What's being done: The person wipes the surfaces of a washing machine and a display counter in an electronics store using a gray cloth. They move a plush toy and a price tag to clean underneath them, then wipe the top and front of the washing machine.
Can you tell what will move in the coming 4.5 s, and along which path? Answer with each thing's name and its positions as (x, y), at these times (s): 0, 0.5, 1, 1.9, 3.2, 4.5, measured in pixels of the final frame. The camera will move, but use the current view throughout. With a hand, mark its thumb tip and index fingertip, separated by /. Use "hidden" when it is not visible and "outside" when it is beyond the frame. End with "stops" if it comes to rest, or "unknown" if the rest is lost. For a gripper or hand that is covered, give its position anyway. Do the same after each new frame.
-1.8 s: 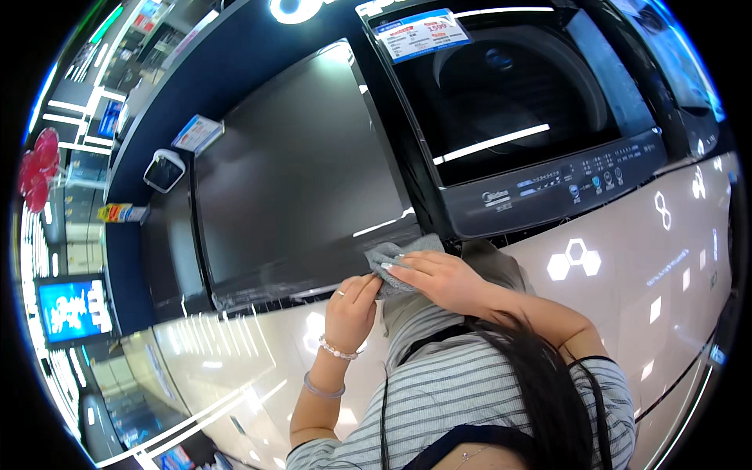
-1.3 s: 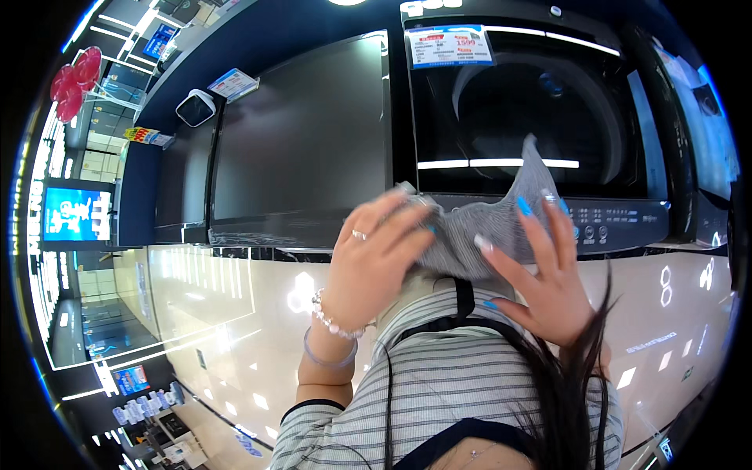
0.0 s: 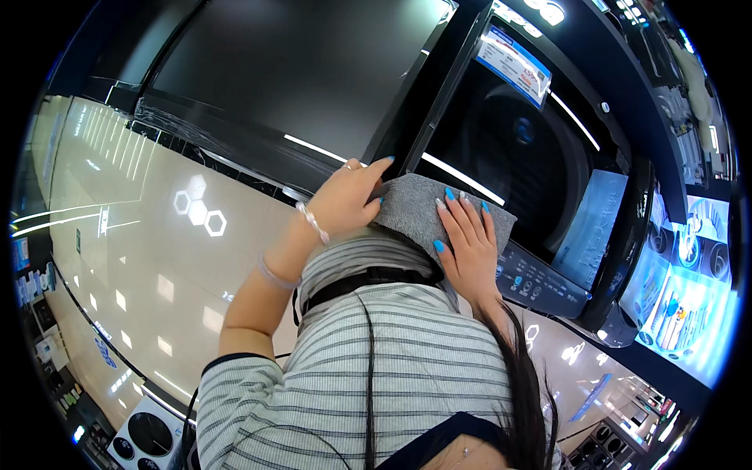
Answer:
gray cleaning cloth: (444, 215) (430, 207) (450, 191) (509, 52) (415, 195) (415, 207)
left hand: (373, 200)/(388, 172) (332, 127)/(328, 126) (441, 182)/(421, 136) (503, 19)/(487, 22) (369, 173)/(383, 183) (341, 224)/(366, 203)
right hand: (439, 242)/(443, 209) (450, 247)/(448, 210) (461, 209)/(455, 176) (507, 38)/(507, 20) (381, 198)/(389, 159) (376, 213)/(404, 175)

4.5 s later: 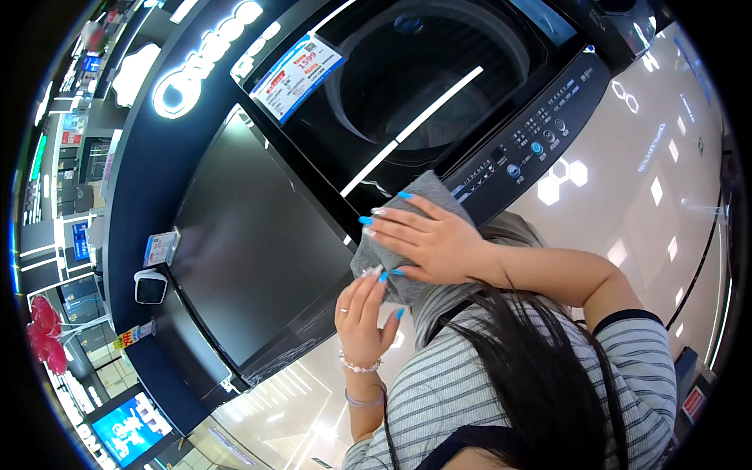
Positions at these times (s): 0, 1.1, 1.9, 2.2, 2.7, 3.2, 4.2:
gray cleaning cloth: (411, 233) (534, 110) (483, 115) (399, 84) (309, 52) (264, 61) outside
left hand: (396, 304)/(386, 281) (550, 144)/(527, 100) (492, 140)/(464, 107) (409, 101)/(378, 74) (309, 56)/(284, 43) (255, 90)/(242, 79) outside
right hand: (402, 271)/(377, 234) (556, 118)/(537, 78) (537, 128)/(507, 109) (442, 86)/(409, 68) (336, 49)/(309, 36) (266, 61)/(252, 55) outside

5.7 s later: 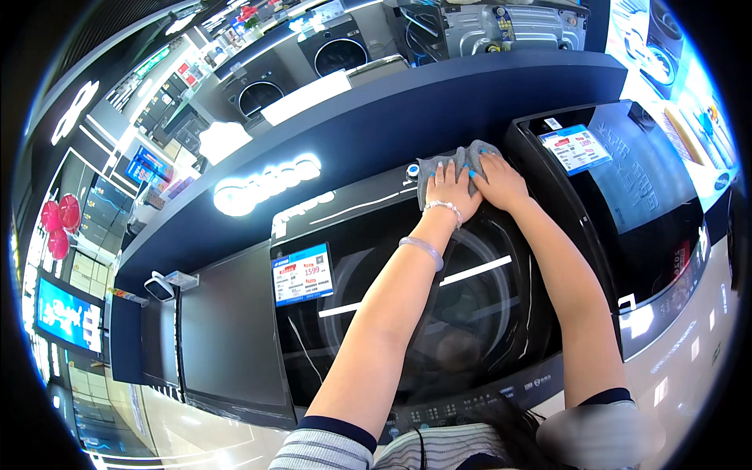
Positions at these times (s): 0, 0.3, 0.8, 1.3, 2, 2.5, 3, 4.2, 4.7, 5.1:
gray cleaning cloth: (463, 174) (474, 219) (470, 372) (397, 256) (362, 256) (394, 402) (507, 391) (458, 427) (446, 401) (443, 380)
black glass washing machine lid: (411, 300) (411, 300) (411, 300) (411, 300) (411, 300) (411, 300) (411, 300) (418, 293) (415, 293) (405, 246)
left hand: (481, 191)/(463, 164) (492, 252)/(479, 211) (461, 412)/(468, 375) (395, 272)/(382, 240) (352, 276)/(328, 246) (374, 422)/(344, 389) (333, 370)/(296, 355) (241, 350)/(261, 347) (248, 395)/(218, 355) (348, 367)/(311, 315)
right hand: (475, 176)/(482, 156) (493, 238)/(500, 203) (485, 411)/(488, 378) (414, 277)/(401, 248) (365, 287)/(351, 255) (399, 438)/(373, 412) (540, 395)/(534, 377) (456, 411)/(449, 394) (471, 376)/(454, 358) (442, 359)/(431, 313)

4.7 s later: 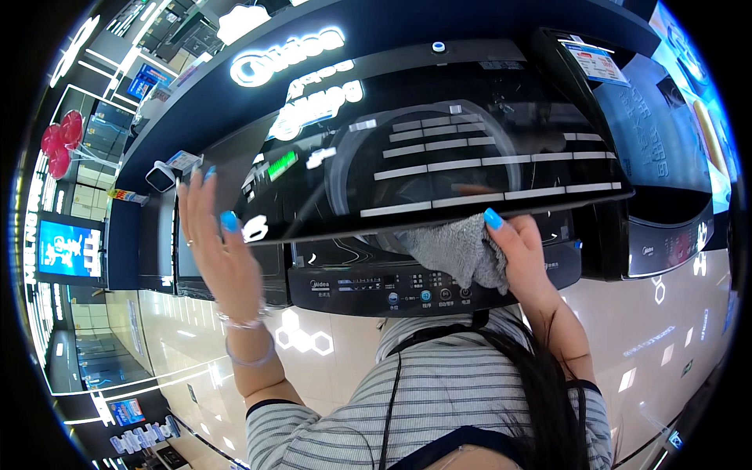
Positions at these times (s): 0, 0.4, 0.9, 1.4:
gray cleaning cloth: (458, 249) (465, 194) (434, 260) (443, 264)
black glass washing machine lid: (429, 153) (424, 100) (404, 17) (394, 5)
left hand: (240, 213)/(215, 176) (363, 162)/(332, 102) outside outside
right hand: (490, 217)/(470, 202) (469, 157)/(455, 121) (438, 287)/(432, 265) (434, 301)/(428, 277)

